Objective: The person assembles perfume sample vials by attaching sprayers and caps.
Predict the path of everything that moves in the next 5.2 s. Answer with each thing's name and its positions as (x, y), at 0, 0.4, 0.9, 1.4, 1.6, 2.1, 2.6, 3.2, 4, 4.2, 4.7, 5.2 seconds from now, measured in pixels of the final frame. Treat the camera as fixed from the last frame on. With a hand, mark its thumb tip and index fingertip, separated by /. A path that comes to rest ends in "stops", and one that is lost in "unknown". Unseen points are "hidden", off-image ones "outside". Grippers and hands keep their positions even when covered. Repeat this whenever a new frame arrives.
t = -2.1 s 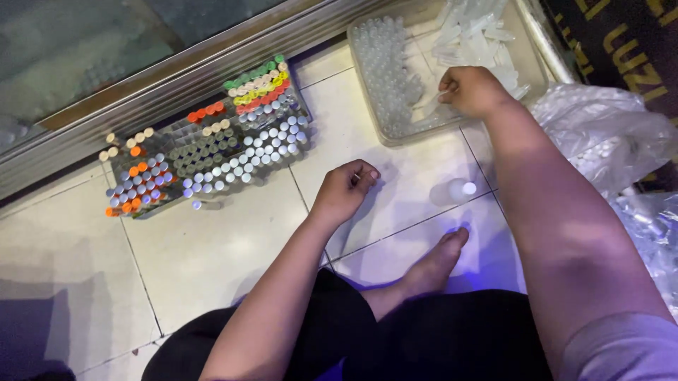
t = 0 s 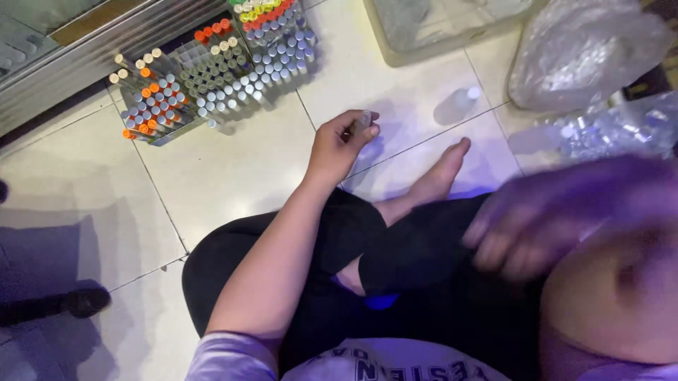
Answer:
small clear glass vial: (360, 123) (399, 115) (422, 111) (408, 105) (394, 104) (333, 118) (333, 111) (328, 112) (318, 113) (318, 108) (299, 103) (332, 117)
white plastic bottle: (463, 101) (463, 101) (455, 110) (457, 111) (426, 128) (361, 147) (359, 138) (355, 139) (348, 136) (347, 133) (375, 103) (385, 99)
white bottle screw cap: (474, 93) (474, 93) (462, 99) (467, 97) (439, 111) (363, 140) (364, 128) (400, 125) hidden hidden hidden hidden
left hand: (381, 132)/(377, 120) (415, 122)/(412, 109) (432, 119)/(421, 100) (431, 136)/(433, 107) (444, 147)/(424, 108) (384, 161)/(369, 139) (379, 149)/(366, 128) (379, 144)/(360, 125) (375, 140)/(353, 118) (375, 141)/(352, 118) (363, 128)/(337, 95) (347, 113)/(350, 112)

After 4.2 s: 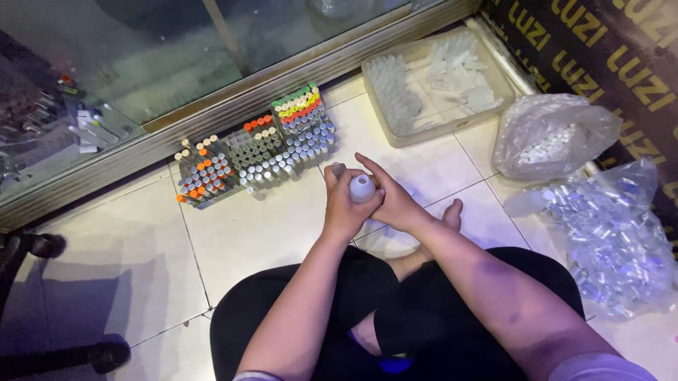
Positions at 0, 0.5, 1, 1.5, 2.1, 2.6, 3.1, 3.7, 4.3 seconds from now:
small clear glass vial: (338, 169) (324, 165) (349, 175) (354, 177) stops
white plastic bottle: (361, 188) (383, 165) (390, 159) (380, 168) stops
left hand: (384, 194)/(365, 177) (374, 182)/(353, 159) (361, 171)/(364, 172) (367, 173)/(367, 177) stops
right hand: (359, 214)/(358, 157) (372, 189)/(375, 149) (379, 178)/(380, 139) (385, 182)/(374, 149) (390, 181)/(377, 150) (392, 179)/(378, 150) stops

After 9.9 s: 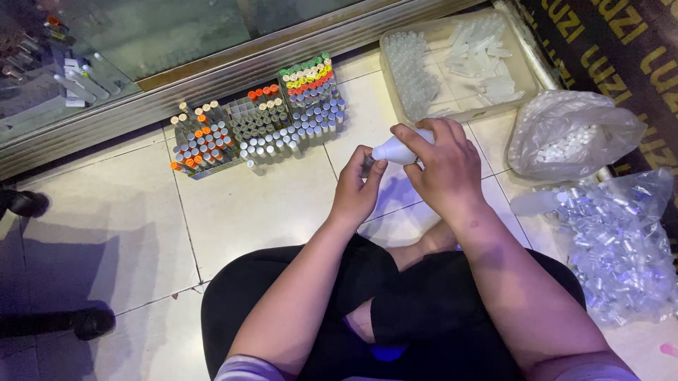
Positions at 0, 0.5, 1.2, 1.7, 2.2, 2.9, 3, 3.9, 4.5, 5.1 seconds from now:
small clear glass vial: (369, 162) (368, 163) (369, 163) (369, 163) (368, 163) (368, 160) (368, 160) (372, 161) (372, 166) (408, 189)
white plastic bottle: (400, 149) (401, 150) (401, 149) (401, 149) (401, 149) (399, 154) (399, 151) (404, 164) (401, 171) (405, 171)
left hand: (383, 157)/(382, 162) (385, 157)/(383, 163) (385, 157)/(383, 163) (385, 158)/(384, 163) (384, 158)/(383, 162) (382, 155)/(380, 161) (383, 156)/(381, 161) (385, 162)/(384, 159) (389, 169)/(386, 157) (422, 199)/(421, 181)
right hand: (413, 163)/(398, 132) (414, 162)/(398, 133) (414, 164)/(399, 132) (415, 163)/(398, 131) (414, 163)/(398, 131) (389, 171)/(388, 133) (387, 169)/(389, 131) (391, 177)/(399, 153) (403, 185)/(408, 150) (548, 274)/(533, 258)

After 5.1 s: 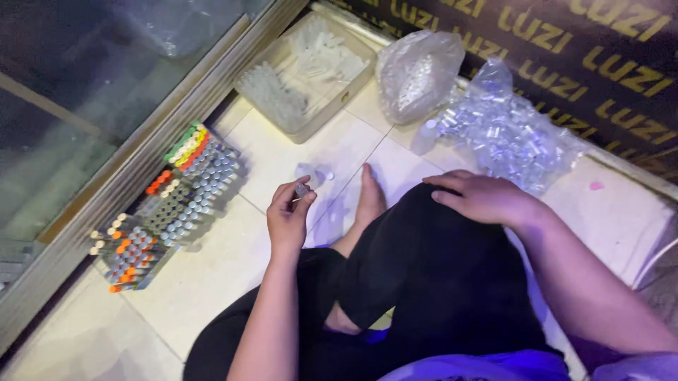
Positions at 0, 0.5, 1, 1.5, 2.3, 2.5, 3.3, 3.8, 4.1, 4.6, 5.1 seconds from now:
small clear glass vial: (301, 190) (363, 151) (376, 123) (359, 126) (277, 186) (278, 188) hidden hidden hidden hidden hidden
small white vial plug: hidden hidden hidden (406, 80) (267, 172) (274, 176) hidden hidden hidden hidden hidden
left hand: (316, 191)/(307, 177) (378, 152)/(372, 138) (391, 124)/(386, 113) (373, 128)/(368, 117) (290, 184)/(285, 175) (292, 184)/(286, 177) (296, 194)/(298, 197) (293, 197)/(298, 201) (294, 196)/(297, 199) (289, 196)/(295, 198) (293, 192)/(295, 187)
right hand: (431, 191)/(425, 184) (429, 98)/(428, 91) (410, 88)/(407, 84) (411, 82)/(400, 74) (272, 177)/(266, 172) (278, 178)/(278, 174) (286, 191)/(286, 185) (287, 198)/(288, 190) (287, 196)/(289, 189) (281, 197)/(289, 189) (285, 186)/(286, 181)

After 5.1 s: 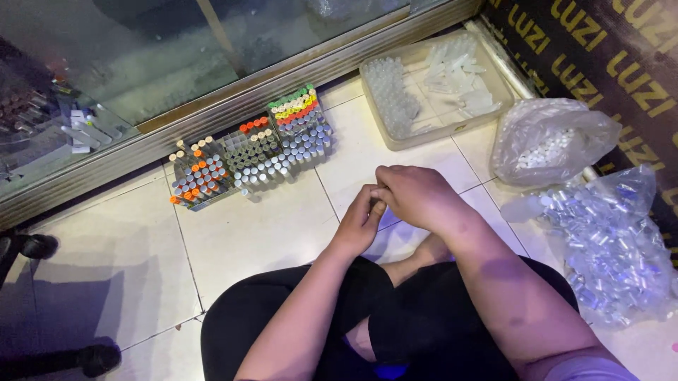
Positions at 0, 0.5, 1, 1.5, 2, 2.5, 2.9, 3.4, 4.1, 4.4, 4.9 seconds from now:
left hand: (381, 199)/(385, 196) (376, 205)/(377, 206) (362, 185)/(366, 185) (360, 182)/(364, 181) stops
right hand: (381, 193)/(383, 187) (380, 201)/(384, 209) (393, 177)/(380, 155) (381, 182)/(369, 191) (383, 175)/(366, 175) (386, 176)/(372, 189) (387, 173)/(365, 178) (390, 173)/(372, 184) (388, 174)/(365, 174) (390, 174)/(371, 181) (391, 170)/(370, 179)

